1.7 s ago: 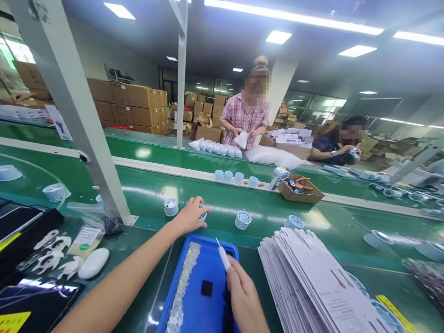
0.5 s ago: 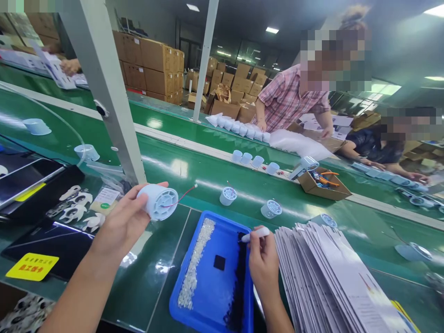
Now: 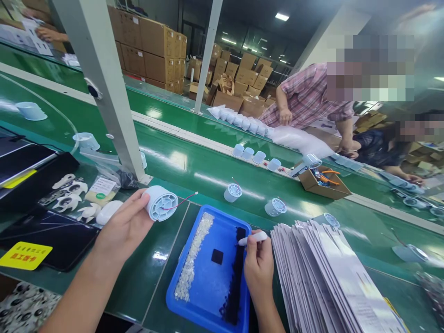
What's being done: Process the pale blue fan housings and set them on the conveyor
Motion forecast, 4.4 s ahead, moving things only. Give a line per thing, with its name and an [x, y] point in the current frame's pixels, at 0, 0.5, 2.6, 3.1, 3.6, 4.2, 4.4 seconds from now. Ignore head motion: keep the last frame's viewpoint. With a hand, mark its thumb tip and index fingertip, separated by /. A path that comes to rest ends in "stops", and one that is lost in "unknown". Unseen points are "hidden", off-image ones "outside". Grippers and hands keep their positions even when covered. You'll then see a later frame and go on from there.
pale blue fan housing: [161, 203] [178, 211] hidden [228, 183] [233, 195] stops
pale blue fan housing: [143, 160] [143, 160] [143, 160] [143, 160] [166, 165] [191, 170] [185, 184]
white screwdriver: [253, 239] [243, 242] hidden [235, 230] [224, 238] [231, 234] [244, 245]
left hand: [152, 193]/[156, 189] [171, 201]/[175, 200] [210, 260]/[205, 286] [227, 196]/[224, 179] [197, 182]/[196, 173] [195, 174]/[190, 157] [185, 176]/[179, 173]
right hand: [251, 237]/[249, 235] [239, 240]/[239, 238] [218, 238]/[202, 254] [238, 236]/[231, 230] [225, 235]/[222, 236] [226, 235]/[224, 237] [241, 241]/[238, 240]

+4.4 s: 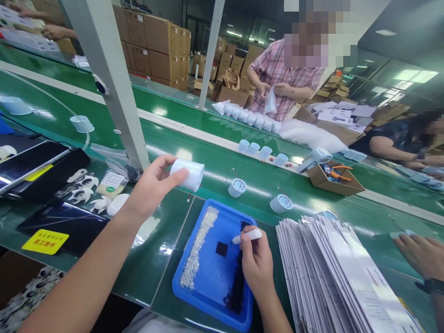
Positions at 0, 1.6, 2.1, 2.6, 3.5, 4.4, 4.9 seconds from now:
pale blue fan housing: [187, 175] [191, 219] [209, 248] [214, 179] [253, 193] stops
pale blue fan housing: [100, 138] [100, 138] [100, 138] [100, 138] [176, 165] [194, 193] hidden
white screwdriver: [247, 237] hidden hidden hidden [236, 219] [251, 246] [240, 245]
left hand: [188, 168]/[183, 165] [197, 202]/[190, 220] [209, 247]/[194, 259] [214, 193]/[216, 177] [173, 170]/[178, 160] [188, 188]/[180, 180] [201, 196]/[202, 197]

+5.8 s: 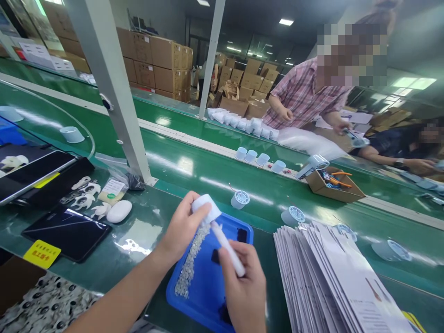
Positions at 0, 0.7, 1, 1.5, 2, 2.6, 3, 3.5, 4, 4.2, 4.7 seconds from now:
pale blue fan housing: hidden [261, 182] [240, 183] [226, 190] stops
pale blue fan housing: [110, 144] [110, 144] [110, 144] [110, 144] [141, 167] [186, 199] [175, 208] [180, 209] [186, 214] [186, 215] [184, 217]
white screwdriver: [228, 248] [233, 238] [246, 247] [243, 236] [234, 226] [231, 224] [254, 248] [254, 257] [241, 247] [247, 246] [236, 245]
left hand: [212, 203]/[205, 214] [227, 196]/[218, 187] [225, 191]/[221, 185] [191, 165]/[186, 159] unknown
right hand: [225, 249]/[225, 251] [240, 238]/[228, 253] [255, 250]/[239, 262] [247, 242]/[239, 240] [236, 222]/[232, 224] [232, 223]/[230, 224] [251, 244]/[250, 244] [253, 256]/[253, 250] [239, 246]/[239, 244] [245, 243]/[244, 240] [234, 245]/[232, 244]

